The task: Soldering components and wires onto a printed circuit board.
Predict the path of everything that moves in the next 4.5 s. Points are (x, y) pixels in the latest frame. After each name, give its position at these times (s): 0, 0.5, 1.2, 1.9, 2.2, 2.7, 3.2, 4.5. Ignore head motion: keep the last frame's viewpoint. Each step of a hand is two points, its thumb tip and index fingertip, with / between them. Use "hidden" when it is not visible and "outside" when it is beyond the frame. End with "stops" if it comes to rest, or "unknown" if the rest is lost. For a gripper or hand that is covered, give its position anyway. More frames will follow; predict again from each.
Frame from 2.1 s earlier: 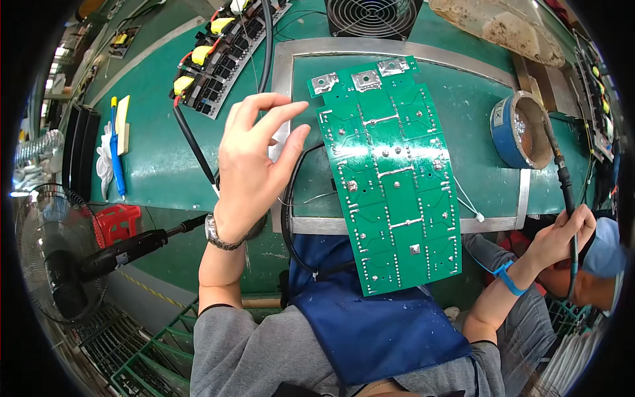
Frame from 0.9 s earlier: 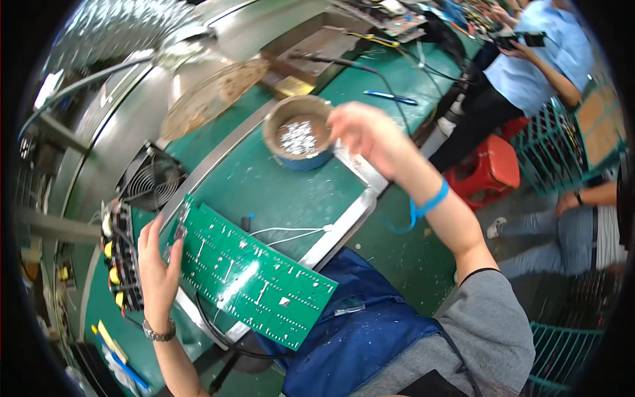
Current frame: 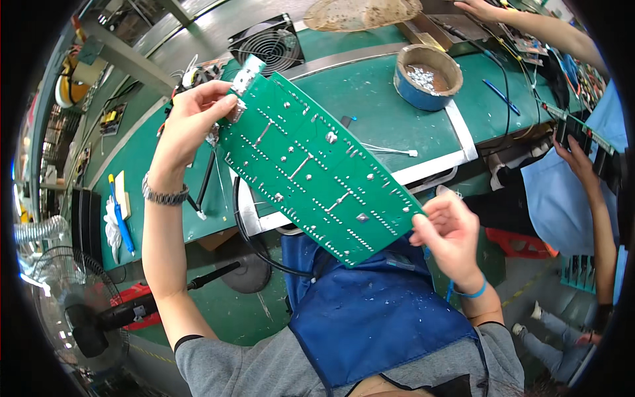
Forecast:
green circuit board with yellow transformers and cables: (310, 167) (328, 175) (334, 192) (324, 185) (327, 187) (325, 191) (326, 196) (321, 195)
left hand: (234, 97)/(240, 91) (229, 214)/(224, 205) (241, 227)/(233, 215) (244, 222)/(239, 206) (250, 222)/(242, 206) (252, 221)/(245, 207) (249, 221)/(243, 209) (256, 234)/(259, 194)
right hand: (417, 215)/(423, 213) (437, 152)/(440, 141) (436, 179)/(438, 138) (445, 167)/(448, 137) (451, 166)/(455, 142) (452, 166)/(456, 147) (448, 169)/(453, 151) (445, 170)/(450, 150)

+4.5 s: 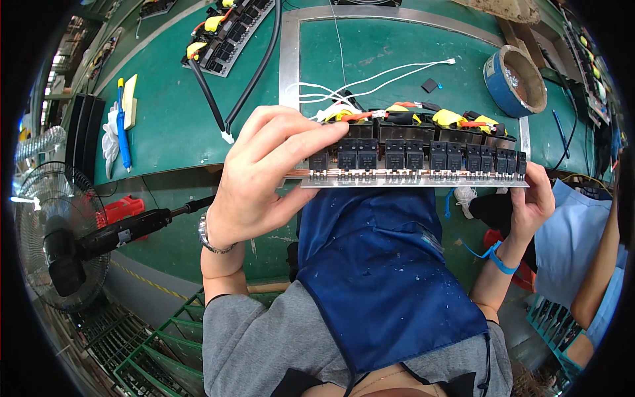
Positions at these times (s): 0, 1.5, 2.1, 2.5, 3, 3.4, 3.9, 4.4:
green circuit board with yellow transformers and cables: (402, 156) (417, 145) (407, 146) (405, 151) stops
soldering iron with black handle: hidden (555, 134) (515, 255) (428, 259) (414, 246) (410, 245) (417, 247) (454, 259)
left hand: (308, 180)/(338, 131) (300, 176)/(326, 128) (311, 161)/(342, 118) (316, 168)/(342, 125) (315, 172)/(343, 128) stops
right hand: (510, 178)/(520, 162) (572, 152)/(559, 126) (529, 311)/(545, 277) (457, 301)/(460, 295) (445, 287)/(442, 287) (441, 288)/(437, 288) (444, 288)/(441, 288) (469, 313)/(477, 303)

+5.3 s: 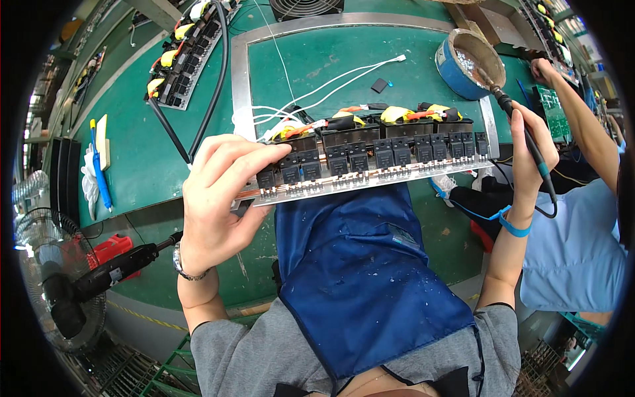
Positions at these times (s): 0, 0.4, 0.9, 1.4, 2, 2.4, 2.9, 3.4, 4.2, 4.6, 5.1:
green circuit board with yellow transformers and cables: (362, 159) (361, 157) (363, 153) (355, 158) (336, 119) (332, 126) (350, 116) (359, 115) (376, 150) (384, 154) (381, 137)
soldering iron with black handle: (514, 114) (513, 120) (509, 132) (494, 122) (487, 67) (473, 55) (478, 102) (485, 107) (501, 128) (500, 126) (496, 119)
second circuit board with yellow transformers and cables: hidden hidden hidden hidden hidden hidden outside outside outside outside (144, 30)
left hand: (263, 194)/(283, 149) (263, 196)/(278, 149) (265, 187)/(280, 143) (255, 188)/(240, 153) (219, 148)/(221, 142) (215, 130)/(230, 126) (258, 88)/(271, 90) (136, 41)/(144, 34) outside outside (139, 42)/(137, 39)
right hand: (517, 115)/(518, 106) (518, 122)/(519, 112) (504, 178)/(506, 131) (482, 166)/(501, 130) (484, 87)/(493, 69) (467, 78)/(478, 55) (478, 115)/(478, 99) (483, 133)/(485, 115) (492, 166)/(503, 145) (494, 169)/(504, 145) (494, 157)/(501, 136)

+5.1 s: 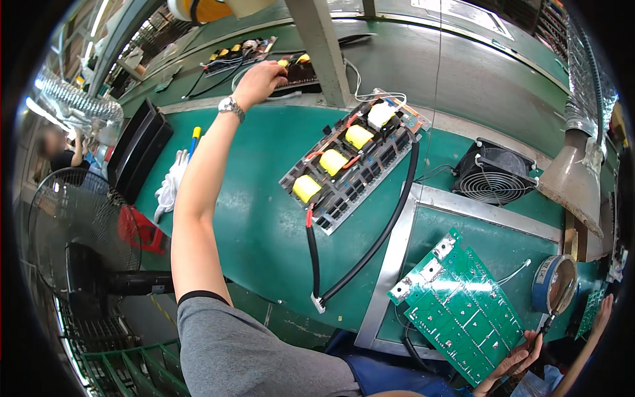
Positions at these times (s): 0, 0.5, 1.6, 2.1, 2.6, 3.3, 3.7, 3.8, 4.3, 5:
green circuit board with yellow transformers and cables: (461, 308) (467, 300) (464, 292) (453, 287) (450, 300) stops
soldering iron with black handle: (546, 326) (546, 322) (545, 315) (537, 323) (534, 336) (530, 352) (543, 349) (544, 348) (534, 360) (507, 391)
second circuit board with yellow transformers and cables: (296, 71) (265, 109) (247, 128) stops
left hand: (284, 80)/(283, 75) (258, 126)/(253, 124) (237, 110)/(225, 91) (395, 379)/(414, 340) (412, 333)/(416, 300) (406, 301)/(409, 267) (436, 251)/(435, 217) (429, 245)/(425, 209) (407, 384)/(416, 369) outside/(411, 392)
right hand: (527, 356)/(541, 337) (531, 349)/(543, 331) (532, 343)/(544, 325) (521, 336)/(535, 320) (522, 358)/(532, 337) (513, 385)/(527, 358) (528, 386)/(543, 356) (527, 386)/(542, 357) outside/(532, 365) outside/(505, 394)

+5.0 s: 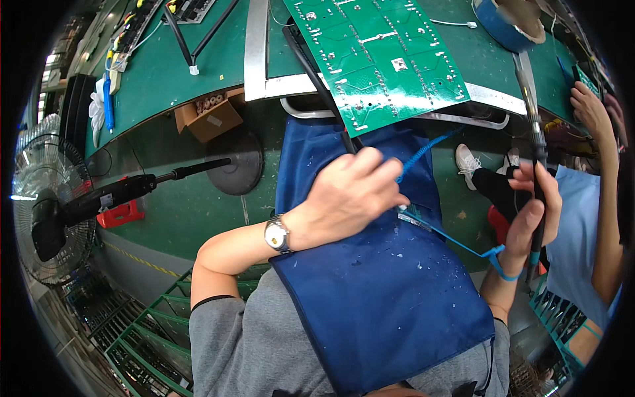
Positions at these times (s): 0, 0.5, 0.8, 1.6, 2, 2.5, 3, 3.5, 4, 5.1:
green circuit board with yellow transformers and cables: (375, 50) (375, 50) (375, 50) (375, 50) (360, 42) (364, 40) (332, 10) (328, 20) (300, 33) (340, 52)
soldering iron with black handle: (537, 144) (572, 119) (565, 110) (550, 117) (551, 91) (520, 38) (530, 22) outside outside (516, 13)
left hand: (388, 203)/(384, 188) (374, 204)/(375, 192) (388, 219)/(400, 214) (412, 175)/(424, 164) (347, 135)/(362, 139) (349, 128)/(336, 104) (264, 54)/(271, 30) (226, 125)/(243, 92) (185, 101)/(202, 69) outside
right hand: (537, 208)/(538, 160) (576, 178)/(574, 124) (577, 178)/(571, 117) (559, 188)/(553, 133) (566, 156)/(554, 107) (543, 83)/(523, 49) (555, 71)/(535, 39) outside (433, 17)/outside (467, 49)/(508, 31)

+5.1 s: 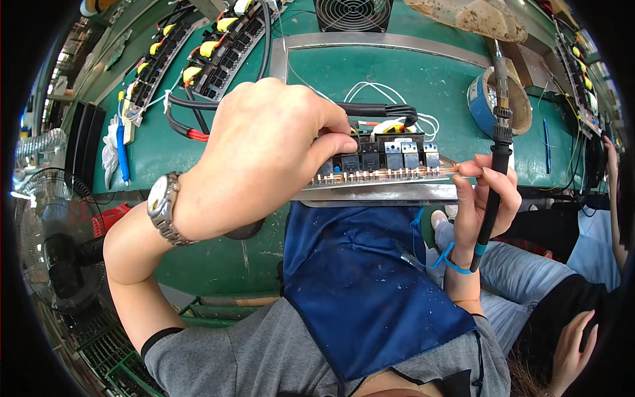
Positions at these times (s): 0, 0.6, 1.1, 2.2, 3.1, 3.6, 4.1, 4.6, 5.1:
green circuit board with yellow transformers and cables: (347, 159) (329, 171) (321, 178) (342, 176) (325, 178) outside outside outside outside
soldering iron with black handle: (502, 144) (499, 158) (497, 148) (507, 165) (522, 162) (488, 148) (480, 150) (484, 153) (485, 165)
thin solder wire: (298, 77) (357, 127) outside hidden hidden hidden hidden hidden hidden
left hand: (336, 140)/(328, 131) (358, 110)/(365, 81) (139, 28)/(159, 10) (195, 204)/(186, 162) (291, 172)/(300, 137) outside outside outside outside
right hand: (451, 177)/(488, 169) (450, 186)/(487, 177) (451, 183)/(484, 173) (468, 193)/(496, 185) (465, 198)/(504, 177) (467, 180)/(477, 164) (474, 189)/(472, 170) (473, 193)/(473, 174) (473, 203)/(476, 183)

